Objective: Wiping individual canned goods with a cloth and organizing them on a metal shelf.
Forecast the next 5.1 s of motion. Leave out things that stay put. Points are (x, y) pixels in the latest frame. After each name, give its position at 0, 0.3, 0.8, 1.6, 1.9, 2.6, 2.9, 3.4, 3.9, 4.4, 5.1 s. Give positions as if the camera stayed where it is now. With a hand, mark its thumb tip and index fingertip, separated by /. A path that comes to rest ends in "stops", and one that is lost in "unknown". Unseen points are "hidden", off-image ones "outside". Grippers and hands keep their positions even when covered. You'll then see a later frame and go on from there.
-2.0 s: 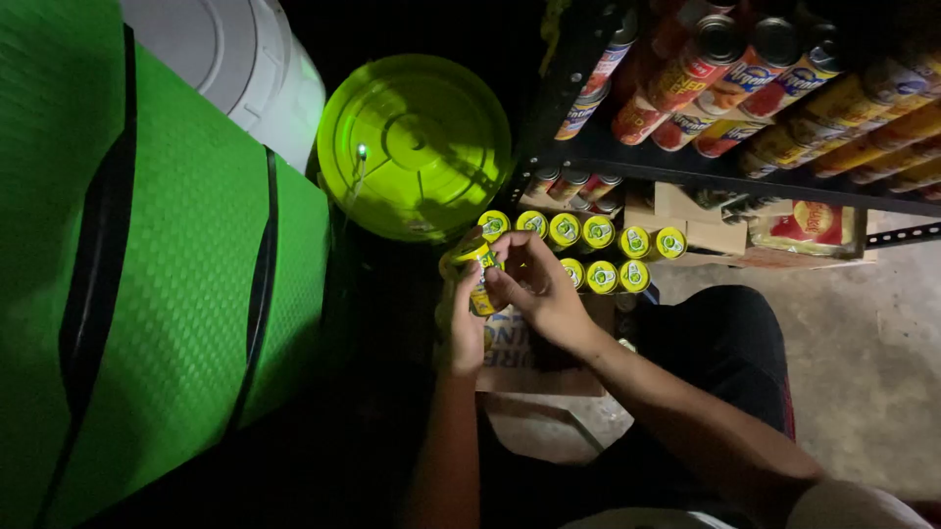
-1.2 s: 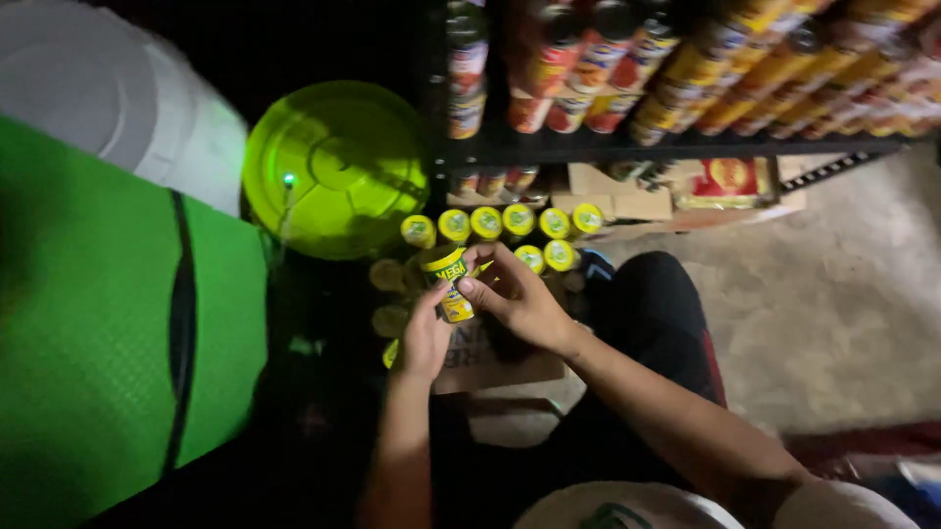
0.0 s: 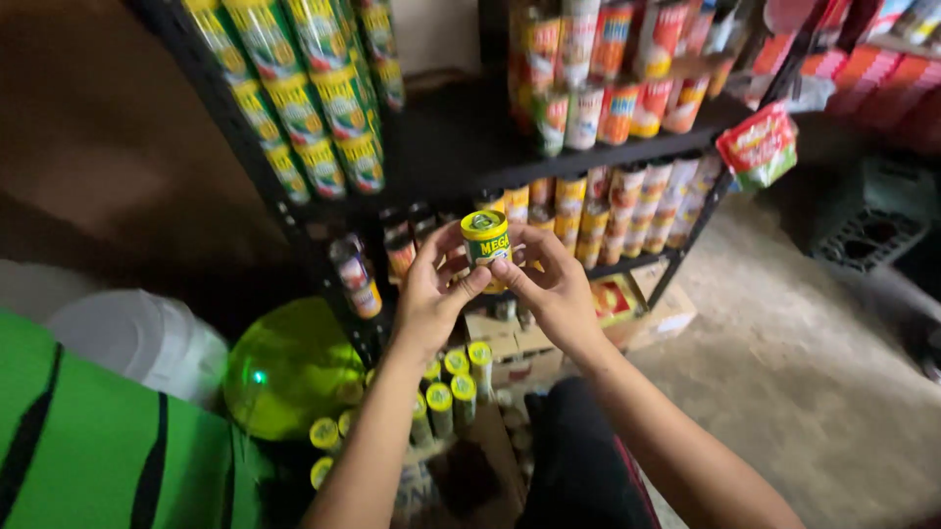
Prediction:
green and yellow Mega sardine can: (488, 247) (471, 189) (458, 88) (466, 123) (447, 121) hidden hidden hidden hidden hidden hidden
green and yellow Mega sardine can: hidden hidden hidden hidden hidden hidden (345, 485) (345, 485) (347, 465) (352, 454) (360, 436)
dark brown cloth: (470, 473) (470, 473) (470, 473) (470, 473) (470, 473) (470, 473) (470, 473) (456, 469) (455, 465) (431, 459) (425, 425)
left hand: (491, 269)/(462, 220) (480, 212)/(446, 169) (464, 113)/(429, 73) (470, 138)/(445, 106) (453, 170)/(428, 141) (373, 396)/(377, 395) (374, 442)/(383, 444) (393, 484)/(393, 479) (392, 478)/(392, 475) (406, 485)/(399, 464) (388, 426)/(378, 422)
right hand: (492, 261)/(502, 232) (482, 210)/(490, 171) (460, 117)/(476, 71) (468, 143)/(478, 111) (465, 159)/(470, 103) (387, 402)/(383, 389) (405, 460)/(399, 446) (456, 463)/(473, 443) (449, 467)/(472, 446) (421, 446)/(420, 450) (427, 388)/(431, 400)

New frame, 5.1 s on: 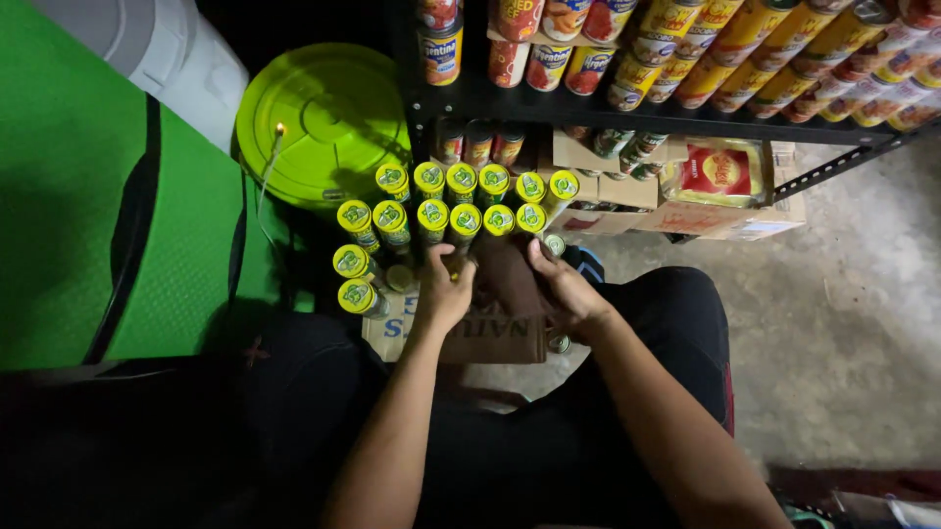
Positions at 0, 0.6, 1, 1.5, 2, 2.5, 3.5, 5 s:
green and yellow Mega sardine can: (457, 267) (472, 261) (477, 264) (476, 243) (474, 242) (471, 240) hidden (484, 265)
dark brown cloth: (509, 275) (531, 261) (545, 236) (489, 281) (488, 256) (489, 286) (494, 277) (526, 232)
left hand: (465, 260)/(448, 250) (462, 236)/(467, 248) (459, 233)/(468, 239) (461, 228)/(489, 231) (479, 237)/(484, 234) (465, 235)/(479, 227) (481, 247)/(471, 236) (463, 229)/(488, 231)
right hand: (529, 238)/(516, 249) (537, 245)/(535, 243) (544, 257)/(540, 246) (480, 298)/(469, 258) (507, 293)/(486, 231) (497, 312)/(465, 274) (499, 303)/(487, 255) (513, 270)/(517, 245)

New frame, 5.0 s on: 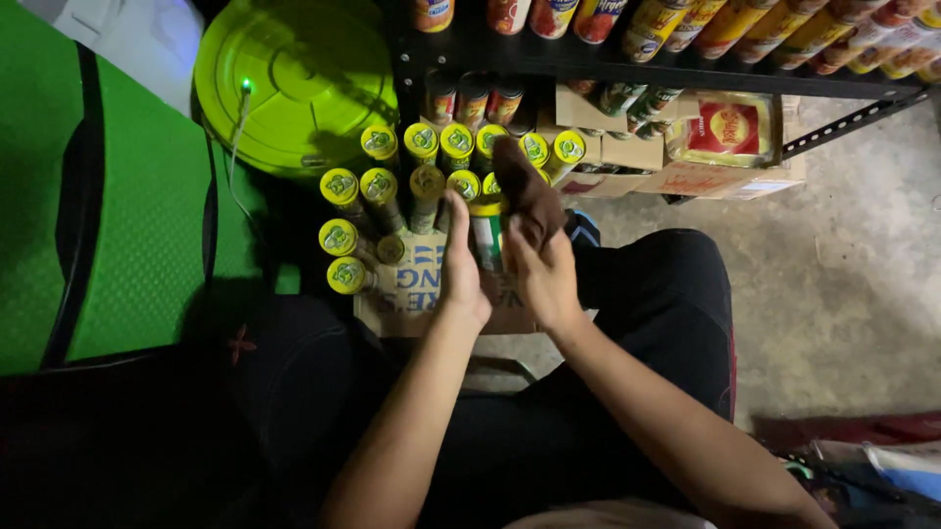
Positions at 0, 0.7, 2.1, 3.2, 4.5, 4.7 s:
green and yellow Mega sardine can: (487, 234) (476, 199) (445, 195) (455, 196) (485, 265) (483, 269)
dark brown cloth: (528, 191) (558, 223) (487, 247) (491, 262) (538, 277) (531, 282)
left hand: (458, 187)/(485, 189) (461, 177)/(480, 181) (453, 196)/(482, 203) (463, 182)/(459, 198) (510, 300)/(512, 233) (485, 296)/(509, 243)
right hand: (513, 234)/(517, 205) (563, 219)/(564, 222) (508, 271)/(478, 218) (519, 296)/(491, 265) (560, 290)/(532, 269) (560, 281)/(521, 269)

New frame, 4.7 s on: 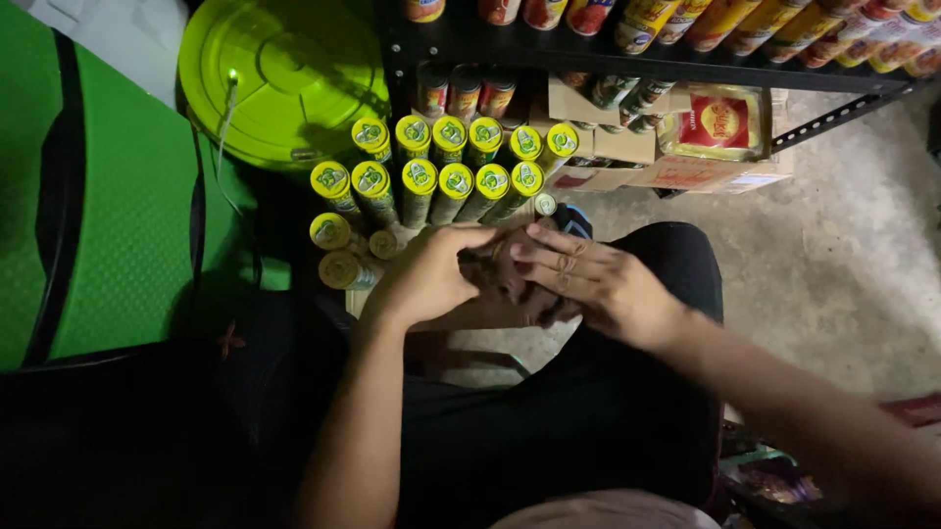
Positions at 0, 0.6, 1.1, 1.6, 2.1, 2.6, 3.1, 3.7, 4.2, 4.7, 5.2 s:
green and yellow Mega sardine can: (479, 264) (475, 229) (483, 269) (482, 214) (486, 203) (499, 217) (516, 232) (558, 192) outside outside outside
dark brown cloth: (526, 276) (503, 229) (540, 273) (525, 248) (487, 281) stops
left hand: (481, 292)/(505, 239) (473, 249)/(476, 228) (505, 314)/(501, 270) (491, 245)/(480, 180) (521, 237)/(470, 176) (507, 213)/(482, 180) (518, 215)/(502, 191) (551, 215)/(521, 169) (772, 23)/outside outside outside
right hand: (556, 275)/(517, 264) (519, 264)/(504, 192) (550, 291)/(517, 261) (552, 284)/(524, 244) (514, 268)/(515, 242) (534, 230)/(524, 215) (532, 235)/(527, 212) (546, 222)/(557, 190) (824, 3)/outside outside outside

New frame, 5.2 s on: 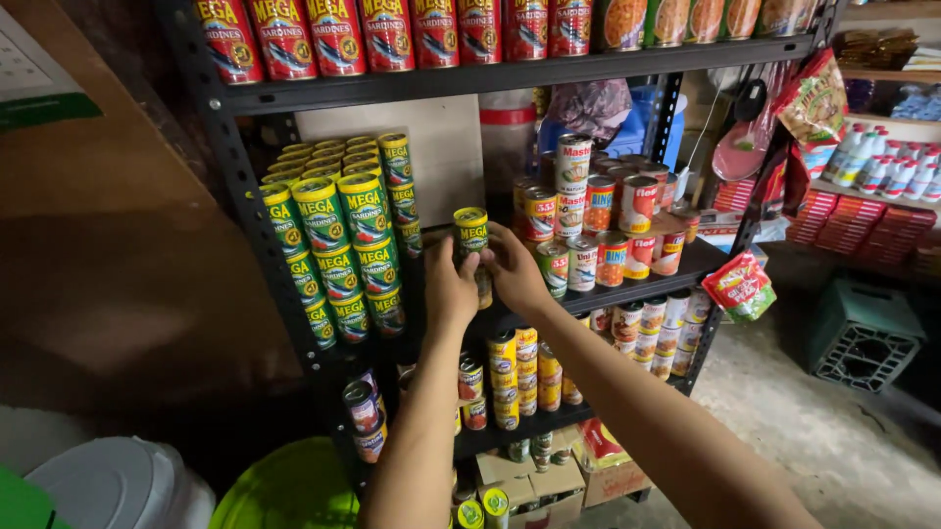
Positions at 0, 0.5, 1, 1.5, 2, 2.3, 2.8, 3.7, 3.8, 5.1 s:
left hand: (477, 254)/(453, 237) (471, 311)/(448, 279) (407, 523)/(409, 517) outside outside outside outside outside outside outside
right hand: (478, 254)/(479, 224) (498, 297)/(503, 271) outside/(427, 528) outside outside outside outside outside outside outside

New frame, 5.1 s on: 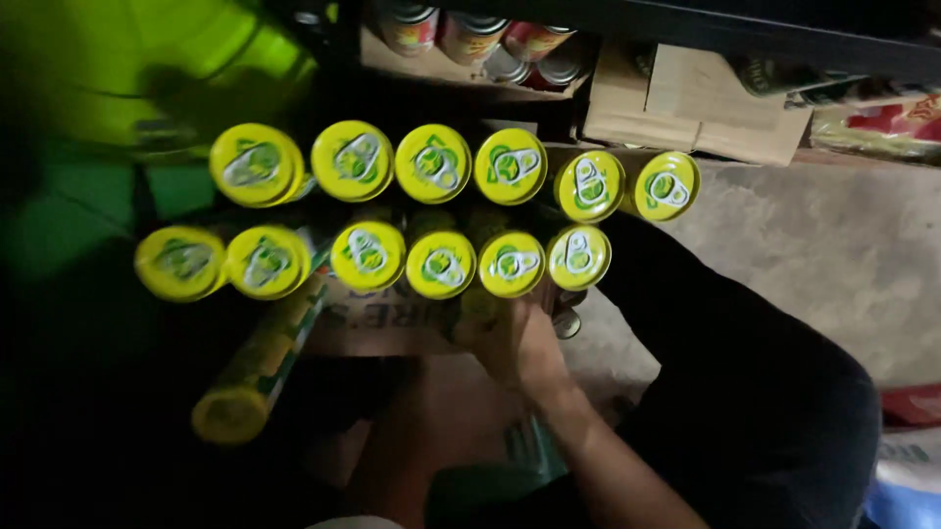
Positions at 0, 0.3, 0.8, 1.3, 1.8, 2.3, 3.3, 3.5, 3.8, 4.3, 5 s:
green and yellow Mega sardine can: (473, 319) (476, 317) (485, 324) (491, 357) (475, 418) (460, 496) (476, 403) outside hidden hidden hidden
left hand: (454, 459)/(445, 432) (452, 467)/(443, 435) (492, 396)/(483, 370) (440, 323)/(421, 306) (427, 328)/(424, 292) (434, 330)/(426, 298) (490, 409)/(497, 395) outside unknown
right hand: (474, 335)/(487, 303) (476, 308)/(491, 283) (469, 325)/(481, 305) (473, 336)/(481, 322) (484, 353)/(470, 319) (476, 398)/(484, 409) (492, 363)/(468, 326) (636, 430)/(633, 403) unknown

